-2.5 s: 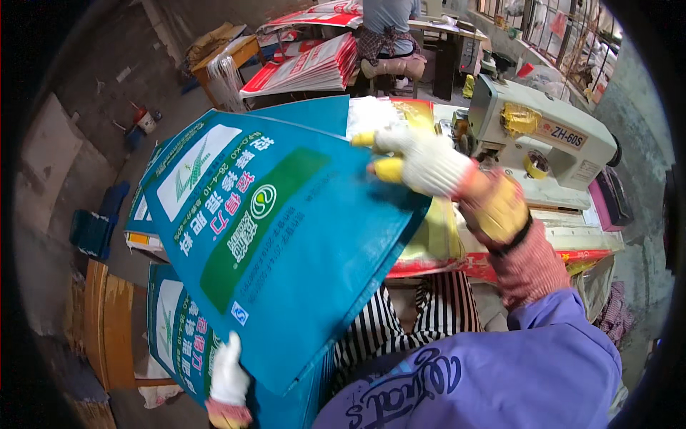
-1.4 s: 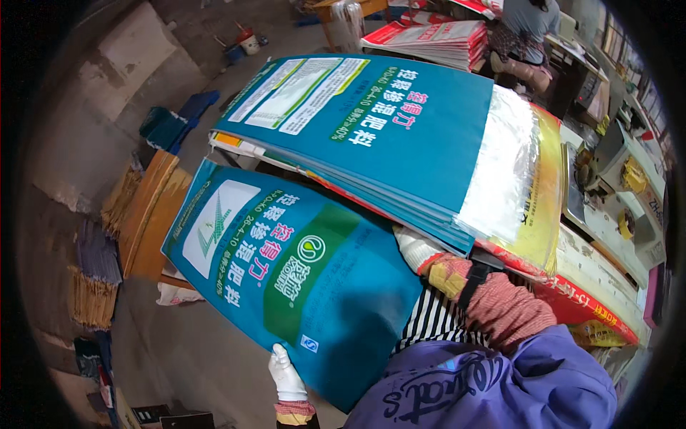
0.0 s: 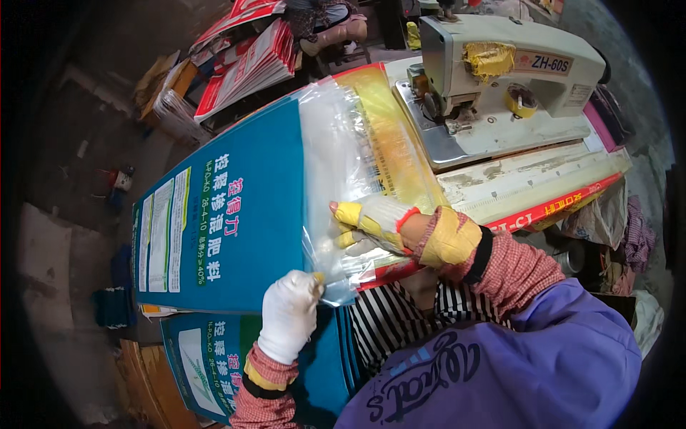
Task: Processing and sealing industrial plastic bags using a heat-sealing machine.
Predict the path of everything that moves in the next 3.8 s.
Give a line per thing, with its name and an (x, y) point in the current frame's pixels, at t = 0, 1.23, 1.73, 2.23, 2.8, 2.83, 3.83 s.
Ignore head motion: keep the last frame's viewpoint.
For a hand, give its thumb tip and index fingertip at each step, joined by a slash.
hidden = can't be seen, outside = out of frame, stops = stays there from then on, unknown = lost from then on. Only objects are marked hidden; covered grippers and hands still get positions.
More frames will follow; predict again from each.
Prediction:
teal fertilizer bag with clear liner: (236, 214) (235, 266) (244, 263) (274, 267) (280, 275) (275, 278) (306, 236)
left hand: (316, 286)/(315, 283) (234, 243)/(228, 249) (285, 360)/(282, 361) (329, 223)/(342, 184) (276, 136)/(277, 133) (266, 127)/(266, 126) (331, 11)/(322, 12)
right hand: (332, 213)/(335, 227) (322, 381)/(320, 374) (316, 158)/(314, 153) (266, 198)/(273, 179) (274, 263)/(271, 226) (271, 257)/(271, 225) (470, 218)/(477, 194)

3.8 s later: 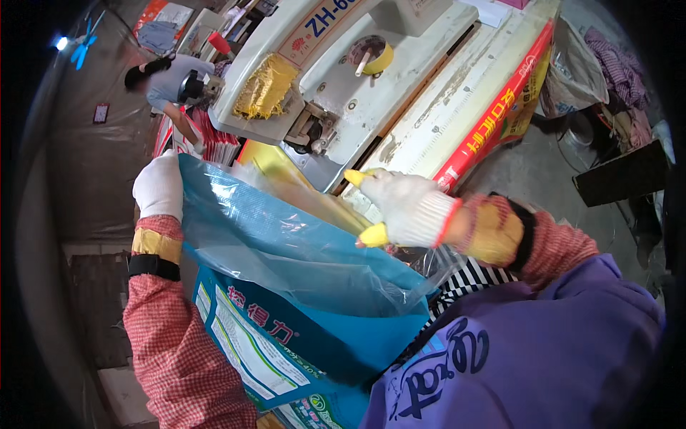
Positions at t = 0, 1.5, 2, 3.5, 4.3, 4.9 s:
teal fertilizer bag with clear liner: (289, 295) (351, 276) (342, 275) (269, 207) (258, 214) (266, 239)
left hand: (167, 164)/(167, 164) (275, 161)/(280, 148) (290, 174)/(290, 170) (330, 205)/(314, 173) (352, 272)/(317, 266) (383, 363)/(370, 359)
right hand: (372, 226)/(372, 195) (433, 241)/(427, 230) (431, 250)/(452, 248) (336, 162)/(321, 153) (353, 194)/(346, 189) (336, 222)/(335, 215)

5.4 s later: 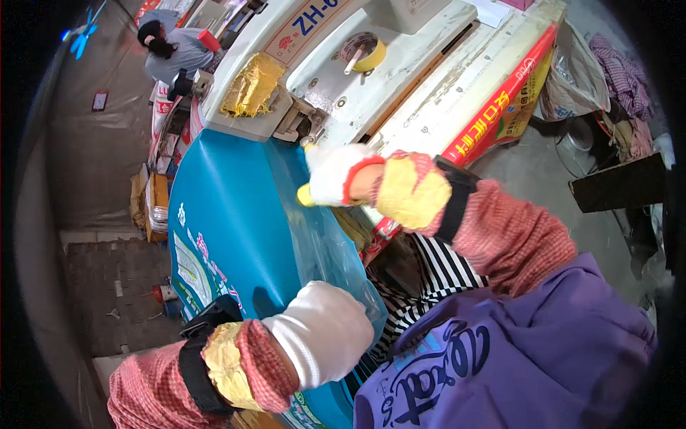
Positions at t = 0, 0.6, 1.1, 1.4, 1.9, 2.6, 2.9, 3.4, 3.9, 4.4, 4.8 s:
teal fertilizer bag with clear liner: (247, 236) (233, 187) (222, 211) (236, 192) (245, 237) (249, 229) (238, 247) (242, 245) (248, 244) (232, 205) (231, 203)
left hand: (350, 354)/(334, 345) (274, 272)/(249, 262) (348, 299)/(319, 294) (246, 253)/(233, 244) (369, 376)/(363, 372) (383, 379)/(358, 370) (369, 365)/(362, 358) (370, 345)/(349, 336) (356, 363)/(332, 354) (370, 299)/(348, 292) (276, 329)/(235, 303)
right hand: (319, 190)/(323, 163) (326, 193)/(332, 190) (296, 201)/(299, 196) (338, 196)/(341, 190) (327, 204)/(328, 199) (394, 281)/(392, 276) unknown

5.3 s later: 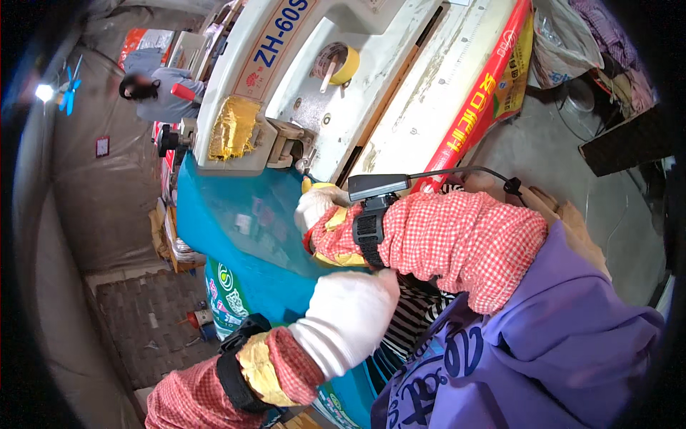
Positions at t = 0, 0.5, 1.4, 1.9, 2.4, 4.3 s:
teal fertilizer bag with clear liner: (252, 241) (238, 256) (197, 274) (193, 340) (233, 323) (278, 384)
left hand: (373, 306)/(371, 291) (311, 335)/(309, 332) (252, 327)/(251, 324) (247, 346)/(213, 342) (282, 338)/(284, 336) outside
right hand: (312, 217)/(317, 217) (319, 203)/(322, 201) (308, 212)/(286, 196) (271, 251)/(275, 244) (353, 225)/(336, 215) (350, 319)/(353, 314)

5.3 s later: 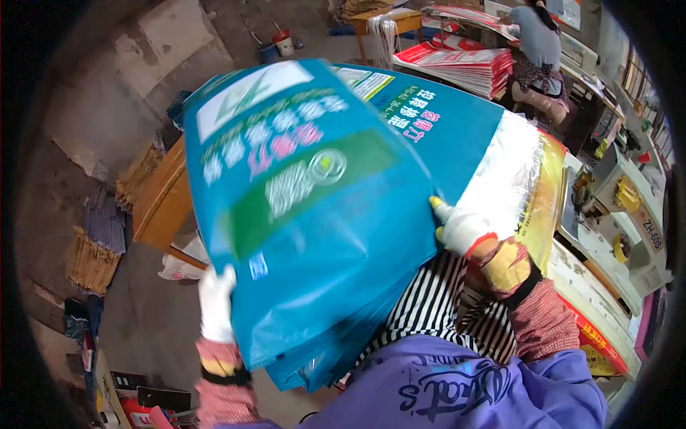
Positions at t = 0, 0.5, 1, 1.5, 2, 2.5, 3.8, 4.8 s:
teal fertilizer bag with clear liner: (300, 193) (296, 252) (296, 252) (276, 227) stops
teal fertilizer bag with clear liner: (429, 123) (429, 123) (429, 123) (431, 125) (421, 120) (434, 125) (418, 152) (406, 178)
left hand: (232, 267)/(240, 265) (278, 328)/(285, 339) (310, 247)/(298, 249) (488, 169)/(481, 160) (481, 146)/(478, 151) (400, 67)/(408, 78) (424, 74)/(419, 76) (500, 94)/(504, 93)
right hand: (442, 228)/(437, 204) (410, 236)/(415, 233) (418, 249)/(421, 251) (489, 221)/(486, 221) (485, 161)/(490, 161) (491, 170)/(503, 180) (479, 132)/(465, 134) (441, 153)/(434, 151)

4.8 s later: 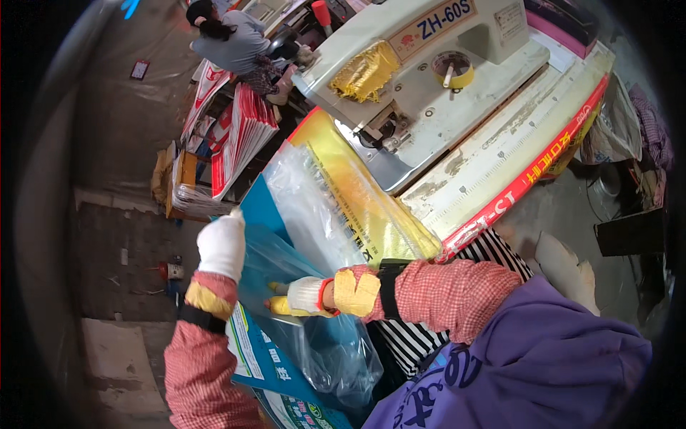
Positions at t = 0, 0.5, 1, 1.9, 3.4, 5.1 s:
teal fertilizer bag with clear liner: (295, 322) (304, 267) (304, 274) (389, 282) (308, 191) (268, 219)
left hand: (229, 225)/(230, 214) (208, 105)/(208, 103) (223, 107)/(223, 105) (338, 148)/(346, 135) (445, 257)/(448, 213) (427, 298)/(407, 288)
right hand: (273, 307)/(277, 295) (460, 282)/(467, 281) (406, 234)/(404, 191) (483, 266)/(474, 260) (409, 164)/(396, 157) (360, 213)/(364, 208)

